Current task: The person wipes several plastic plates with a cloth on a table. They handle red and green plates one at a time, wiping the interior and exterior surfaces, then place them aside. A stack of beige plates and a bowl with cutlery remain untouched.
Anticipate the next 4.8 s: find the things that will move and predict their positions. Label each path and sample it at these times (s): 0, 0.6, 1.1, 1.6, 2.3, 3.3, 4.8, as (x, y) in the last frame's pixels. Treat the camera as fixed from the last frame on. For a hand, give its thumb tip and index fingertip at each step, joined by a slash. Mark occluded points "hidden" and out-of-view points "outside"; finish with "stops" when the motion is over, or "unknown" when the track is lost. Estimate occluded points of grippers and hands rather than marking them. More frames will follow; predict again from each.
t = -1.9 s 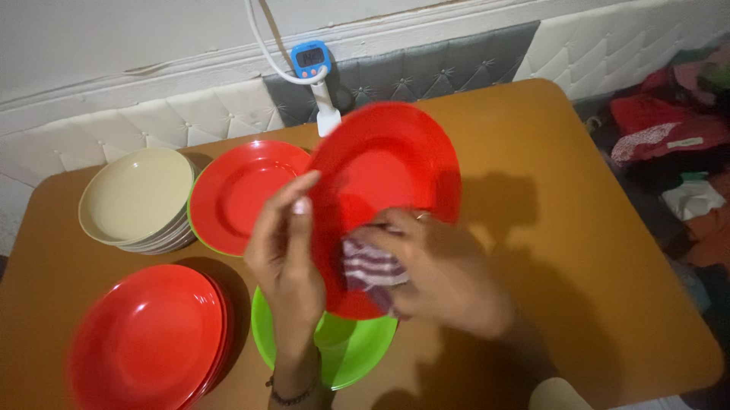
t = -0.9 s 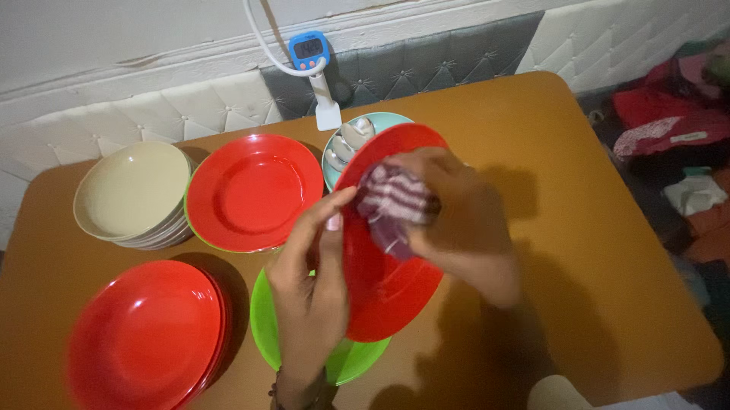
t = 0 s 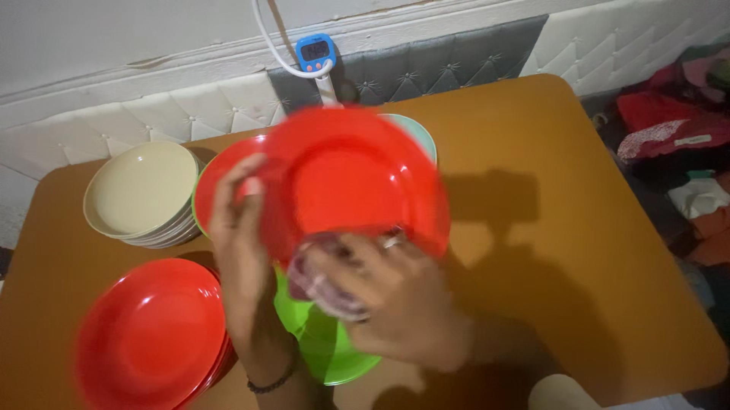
red plastic plate: (351, 199) (394, 255) (368, 219) (366, 217) (347, 217) (352, 220) (355, 217)
maroon and white striped cloth: (327, 277) (523, 161) (389, 213) (399, 211) (379, 212) (381, 227) (387, 234)
left hand: (254, 179)/(258, 160) (363, 272)/(316, 253) (344, 206)/(344, 216) (331, 211)/(333, 230) (331, 202)/(327, 214) (329, 192)/(329, 212) (355, 217)/(347, 231)
right hand: (349, 312)/(307, 255) (479, 202)/(512, 147) (374, 256)/(384, 178) (385, 234)/(389, 163) (368, 227)/(369, 168) (363, 243)/(369, 189) (377, 241)/(387, 176)

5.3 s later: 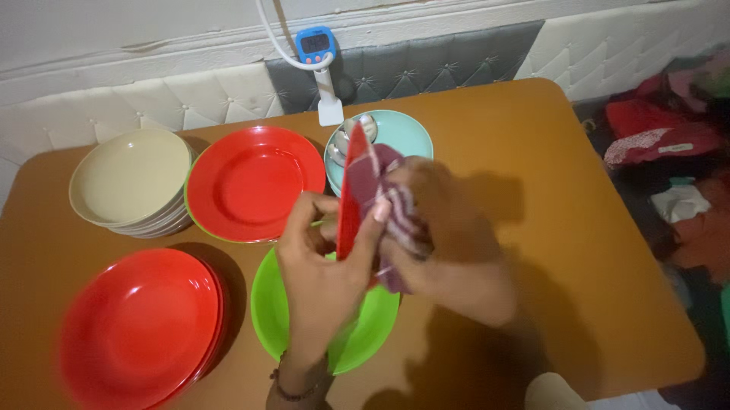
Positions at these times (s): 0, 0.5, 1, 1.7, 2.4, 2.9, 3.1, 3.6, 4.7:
red plastic plate: (358, 207) (351, 208) (362, 226) (346, 193) (355, 198) (356, 203) (366, 205) stops
maroon and white striped cloth: (390, 213) (379, 217) (374, 218) (391, 209) (402, 203) (399, 233) (413, 210) (411, 220) (405, 232)
left hand: (379, 211)/(354, 223) (340, 193)/(317, 197) (333, 196)/(322, 201) (346, 197)/(345, 218) (351, 204)/(347, 223) (343, 197)/(344, 223) (360, 209)/(358, 231) (352, 208)/(353, 231) (356, 203)/(359, 227)
right hand: (382, 234)/(393, 181) (394, 263)/(393, 213) (368, 251)/(364, 203) (382, 222)/(381, 164) (385, 215)/(395, 149) (385, 248)/(380, 196) (399, 233)/(407, 160) (397, 237)/(404, 163) (388, 265)/(396, 186)

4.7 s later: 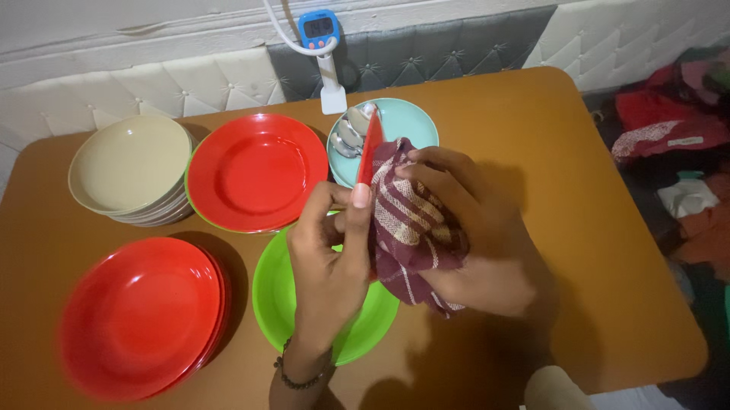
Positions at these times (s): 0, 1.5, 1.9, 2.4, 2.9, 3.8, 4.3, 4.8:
red plastic plate: (370, 191) (355, 181) (361, 183) (363, 184) (376, 201) (363, 205) stops
maroon and white striped cloth: (413, 222) (428, 214) (435, 214) (436, 214) (431, 183) (408, 229) stops
left hand: (362, 191)/(365, 216) (265, 171)/(283, 188) (288, 172)/(299, 197) (304, 176)/(312, 200) (341, 180)/(339, 204) (336, 191)/(335, 213) (335, 193)/(333, 212) (333, 195)/(331, 218)
right hand: (394, 256)/(405, 174) (415, 259)/(416, 179) (416, 264)/(425, 178) (416, 260)/(425, 179) (413, 213)/(431, 136) (407, 271)/(396, 200) (385, 257)/(390, 192) (400, 263)/(389, 198)

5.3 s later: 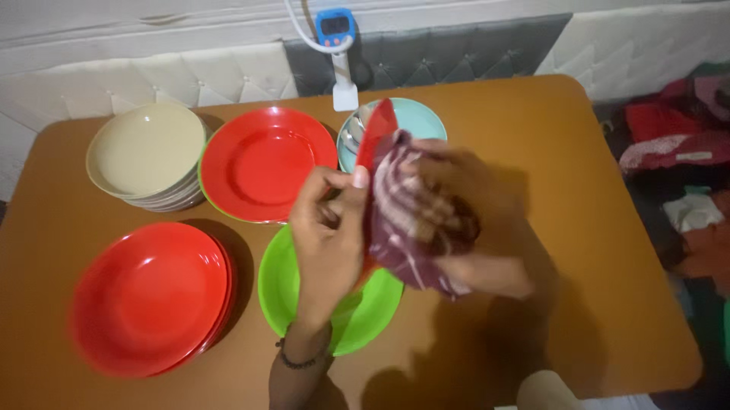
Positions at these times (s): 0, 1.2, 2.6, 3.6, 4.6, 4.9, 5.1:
red plastic plate: (375, 191) (395, 185) (337, 189) (321, 153) (389, 172) (381, 151) (414, 185)
maroon and white striped cloth: (417, 214) (432, 199) (381, 208) (400, 189) (541, 122) (458, 157) (388, 212)
left hand: (359, 174)/(360, 195) (392, 175)/(386, 196) (292, 153)/(294, 175) (277, 162)/(282, 153) (318, 154)/(325, 146) (305, 144)/(312, 128) (339, 163)/(355, 154)
right hand: (403, 243)/(414, 169) (402, 238)/(420, 156) (382, 261)/(372, 173) (371, 248)/(382, 167) (494, 130)/(528, 81) (440, 192)/(440, 151) (410, 247)/(369, 184)

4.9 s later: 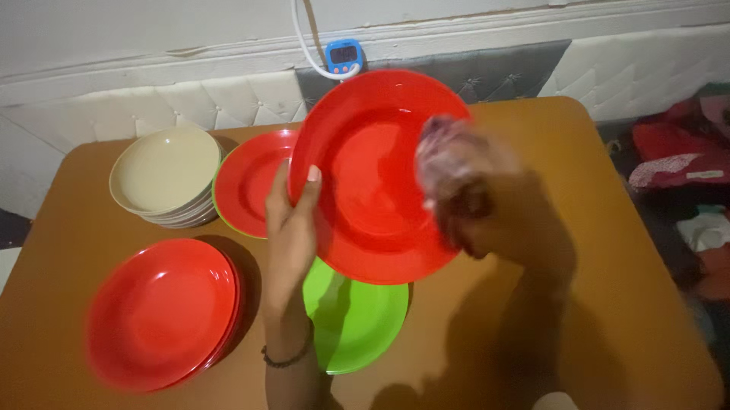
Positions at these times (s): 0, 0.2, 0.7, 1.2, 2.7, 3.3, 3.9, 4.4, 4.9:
red plastic plate: (382, 177) (416, 204) (389, 182) (388, 190) (417, 220) (393, 224) (323, 197) (657, 204) (594, 193)
maroon and white striped cloth: (453, 182) (387, 232) (392, 259) (412, 239) (389, 255) (385, 220) (464, 173) (581, 194) (652, 208)
left hand: (312, 170)/(319, 155) (342, 187)/(358, 179) (307, 179)/(329, 179) (315, 181)/(338, 174) (351, 197)/(368, 194) (339, 177)/(359, 182) (253, 176)/(281, 186) (379, 190)/(389, 174) (504, 187)/(490, 160)
right hand: (437, 214)/(436, 177) (408, 266)/(369, 206) (403, 292)/(372, 254) (412, 273)/(381, 233) (404, 287)/(369, 245) (414, 253)/(370, 206) (443, 207)/(445, 138) (557, 217)/(576, 147) (631, 198)/(663, 173)

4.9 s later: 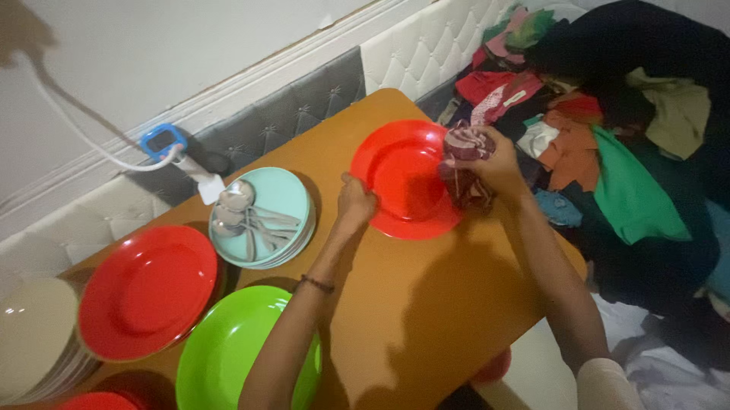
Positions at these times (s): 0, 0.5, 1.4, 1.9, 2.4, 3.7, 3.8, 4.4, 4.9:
red plastic plate: (408, 179) (383, 167) (311, 193) stops
maroon and white striped cloth: (468, 162) (440, 157) (375, 230) (372, 252) (334, 287) (225, 294) (227, 281) (219, 329) (220, 325)
green plastic plate: (249, 362) (249, 362) (249, 362) (345, 274) (281, 312) (279, 267) (282, 266) (268, 277) (268, 276)
left hand: (369, 194)/(347, 176) (352, 178)/(333, 163) (286, 236)/(265, 219) (269, 257)/(260, 253) (194, 323)/(177, 312) (172, 283)/(188, 256) (188, 277)/(197, 254) (147, 304)/(174, 271) (156, 304)/(180, 269)
right hand: (450, 161)/(460, 132) (427, 149)/(440, 128) (373, 240)/(379, 190) (361, 274)/(357, 219) (328, 312)/(315, 257) (235, 312)/(190, 258) (232, 304)/(193, 253) (246, 336)/(173, 298) (240, 338)/(177, 296)

